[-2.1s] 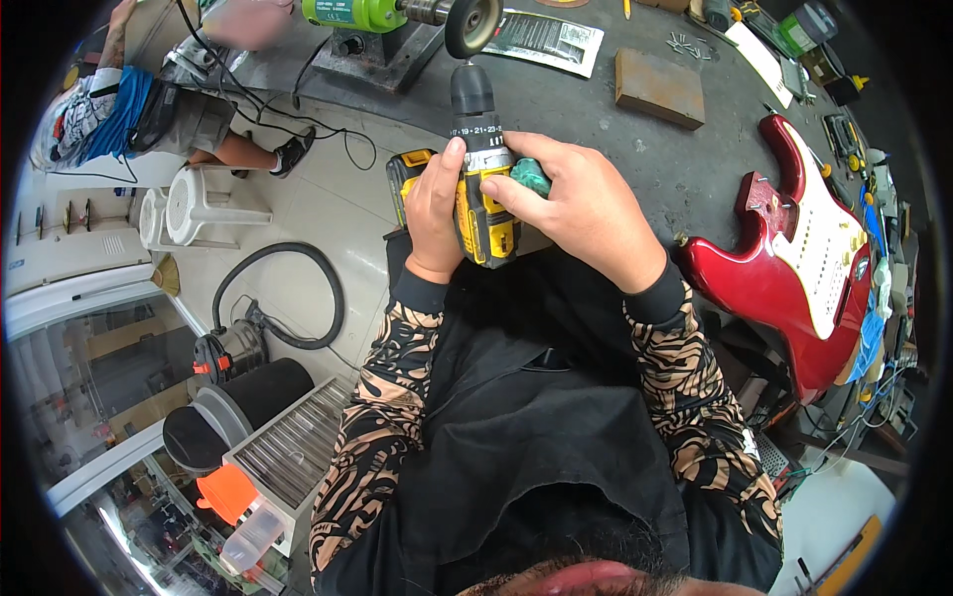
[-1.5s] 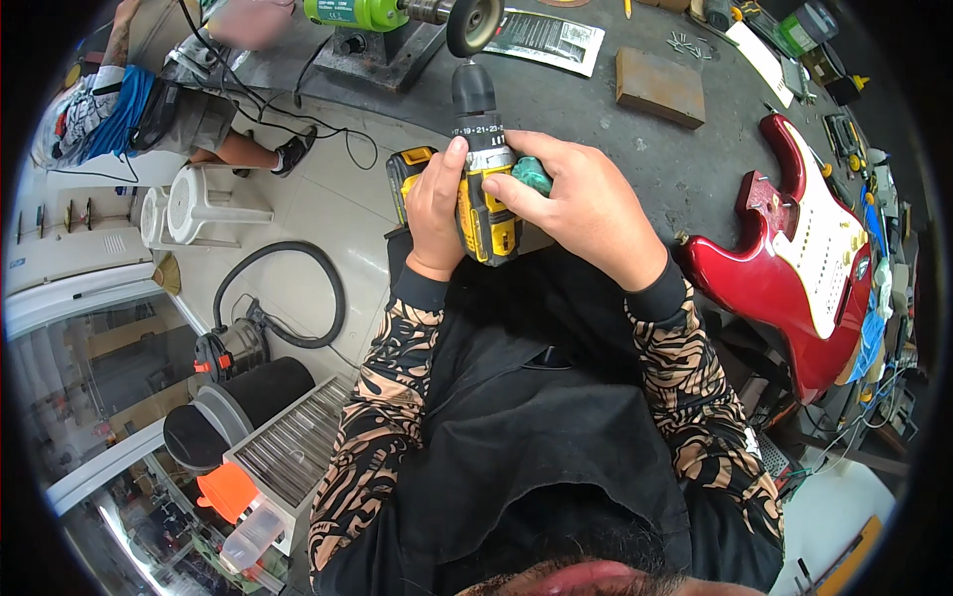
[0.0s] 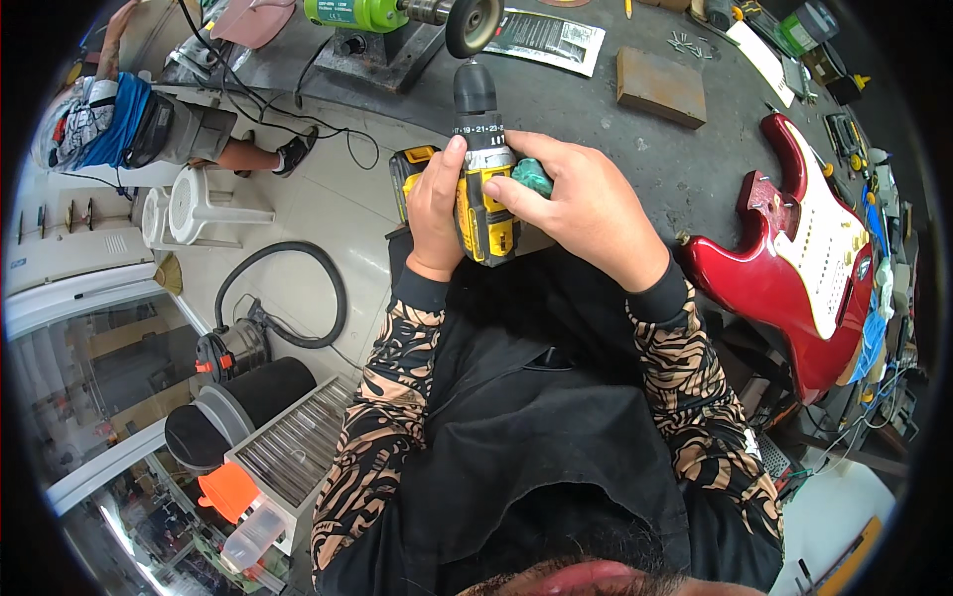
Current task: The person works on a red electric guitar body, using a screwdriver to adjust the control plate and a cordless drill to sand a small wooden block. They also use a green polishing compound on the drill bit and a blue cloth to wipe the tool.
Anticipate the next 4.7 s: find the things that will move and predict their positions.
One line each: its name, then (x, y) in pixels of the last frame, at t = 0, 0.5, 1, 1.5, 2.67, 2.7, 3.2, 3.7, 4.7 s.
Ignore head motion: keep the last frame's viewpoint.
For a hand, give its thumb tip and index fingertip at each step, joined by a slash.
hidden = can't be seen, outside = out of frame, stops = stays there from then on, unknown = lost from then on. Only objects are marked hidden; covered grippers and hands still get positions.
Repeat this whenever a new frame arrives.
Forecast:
left hand: (492, 179)/(456, 136) (492, 178)/(456, 138) (489, 181)/(453, 139) (487, 179)/(459, 144) (470, 194)/(504, 151) (470, 194)/(504, 150) (471, 192)/(502, 141) (469, 193)/(498, 137) unknown

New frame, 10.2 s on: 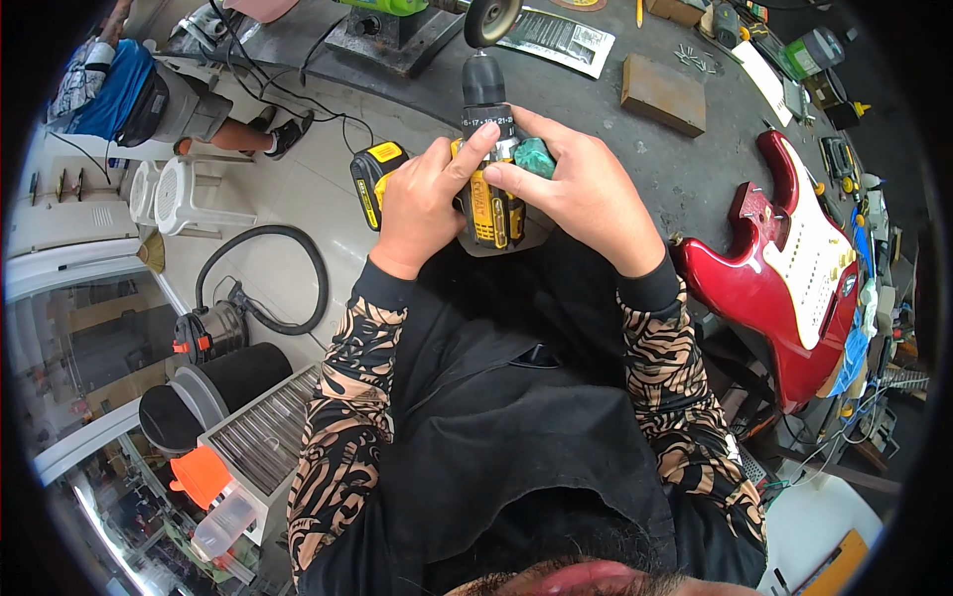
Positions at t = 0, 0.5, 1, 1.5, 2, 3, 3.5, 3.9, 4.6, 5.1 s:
yellow and black cordless drill: (488, 161) (489, 161) (474, 174) (493, 174) (494, 165) stops
green polishing compound block: (535, 158) (535, 159) (533, 189) (541, 179) (539, 163) stops
left hand: (462, 184)/(498, 125) (464, 185)/(498, 124) (477, 182)/(496, 172) (472, 188)/(505, 145) (470, 187)/(493, 125) (471, 187)/(496, 123) stops
right hand: (491, 171)/(516, 115) (491, 171)/(517, 114) (498, 207)/(500, 121) (505, 188)/(523, 120) (501, 170)/(520, 116) stops

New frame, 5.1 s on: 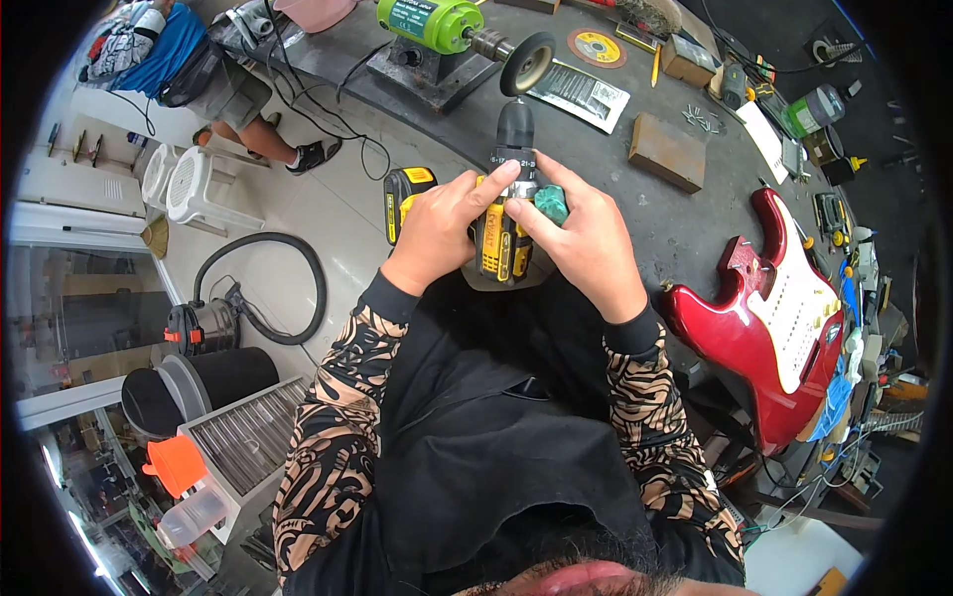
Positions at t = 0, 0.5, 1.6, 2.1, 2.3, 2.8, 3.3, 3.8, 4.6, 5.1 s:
yellow and black cordless drill: (506, 198) (506, 201) (505, 202) (505, 201) (506, 202) (505, 200) (503, 201) (504, 201) (506, 203) (453, 237)
green polishing compound block: (551, 204) (550, 203) (549, 206) (549, 205) (550, 205) (550, 203) (549, 202) (548, 203) (547, 207) (588, 154)
left hand: (482, 217)/(517, 160) (487, 216)/(514, 158) (488, 218)/(513, 160) (487, 217)/(516, 159) (483, 216)/(519, 161) (484, 214)/(519, 157) (483, 214)/(516, 158) (486, 215)/(515, 158) (482, 217)/(516, 163) (453, 249)/(431, 203)
right hand: (513, 204)/(539, 161) (512, 204)/(539, 159) (511, 206)/(539, 159) (512, 206)/(540, 160) (513, 206)/(541, 161) (513, 203)/(540, 159) (512, 205)/(538, 159) (511, 205)/(537, 159) (512, 208)/(538, 159) (585, 166)/(603, 134)

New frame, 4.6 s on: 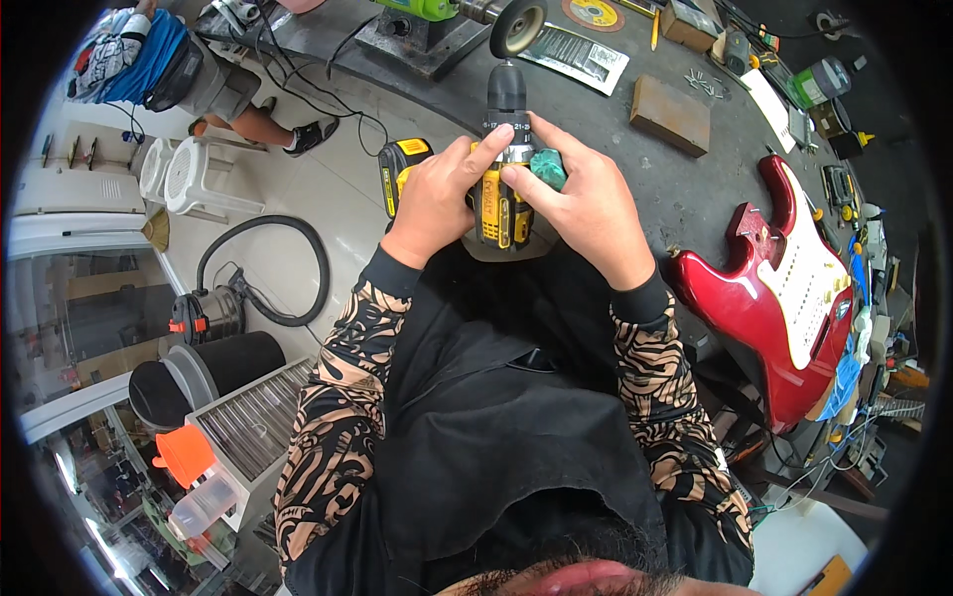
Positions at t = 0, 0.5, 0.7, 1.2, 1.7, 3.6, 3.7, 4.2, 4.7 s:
yellow and black cordless drill: (503, 167) (450, 205) (411, 233) (358, 274) (336, 285) (417, 287) (424, 305) (381, 325) (410, 312)
green polishing compound block: (546, 170) (586, 116) (575, 118) hidden hidden (598, 123) stops
blue cloth: (846, 378) (846, 378) (846, 378) (846, 378) (846, 378) (877, 445) (749, 405) (538, 342) (570, 355)
left hand: (481, 184)/(512, 126) (451, 217)/(425, 170) (424, 242)/(380, 203) (385, 281)/(323, 251) (368, 298)/(288, 268) (408, 353)/(476, 267) (425, 372)/(480, 296) (403, 377)/(433, 306) (409, 364)/(447, 313)
right hand: (509, 171)/(536, 121) (585, 128)/(602, 94) (574, 127)/(586, 79) (411, 32)/(418, 27) (417, 38)/(425, 26) (884, 418)/(899, 380) (760, 348)/(771, 295) (535, 324)/(548, 308) (572, 336)/(581, 318)

